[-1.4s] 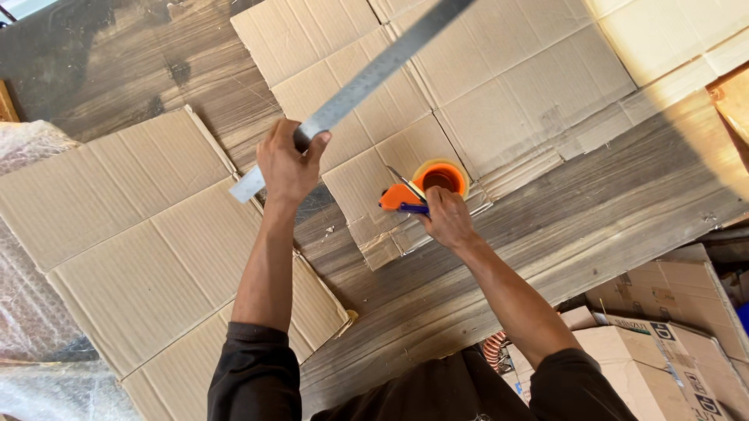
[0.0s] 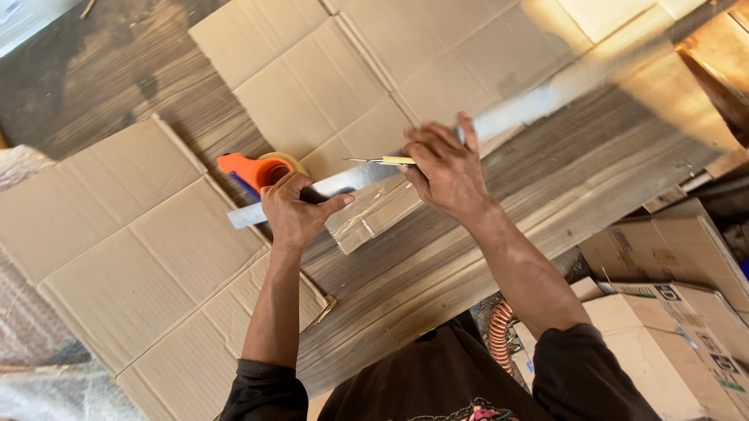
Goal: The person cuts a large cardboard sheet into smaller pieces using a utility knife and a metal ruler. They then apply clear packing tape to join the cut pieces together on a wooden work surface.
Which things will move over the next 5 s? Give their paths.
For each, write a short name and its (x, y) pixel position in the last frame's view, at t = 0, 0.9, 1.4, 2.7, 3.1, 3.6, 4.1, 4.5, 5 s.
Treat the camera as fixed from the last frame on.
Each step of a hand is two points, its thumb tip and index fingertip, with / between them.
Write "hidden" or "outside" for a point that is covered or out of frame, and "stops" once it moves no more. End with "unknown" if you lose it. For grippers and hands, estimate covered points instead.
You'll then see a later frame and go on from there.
long metal ruler: (451, 138) (517, 204) (527, 188) (516, 182) (512, 184) (509, 185) stops
yellow utility knife: (392, 160) (553, 151) (524, 134) (532, 131) (530, 133) (527, 133) stops
left hand: (352, 198)/(312, 196) (510, 160)/(486, 123) (512, 139)/(476, 113) (503, 151)/(449, 110) (502, 157)/(455, 114) stops
right hand: (394, 165)/(406, 152) (544, 169)/(555, 179) (514, 161)/(523, 160) (518, 151)/(533, 153) stops

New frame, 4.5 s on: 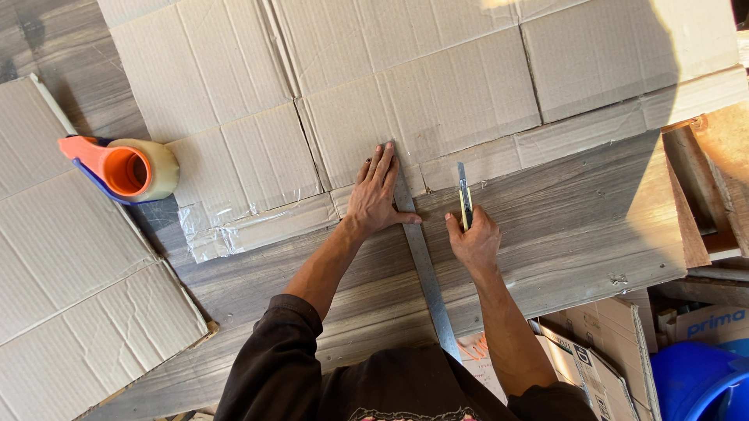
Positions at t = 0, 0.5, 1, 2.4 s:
yellow utility knife: (465, 201) (463, 201) (452, 202) (435, 197)
right hand: (448, 217)/(464, 223) (448, 217)/(464, 222) (444, 218)/(455, 227) (435, 214)/(443, 225)

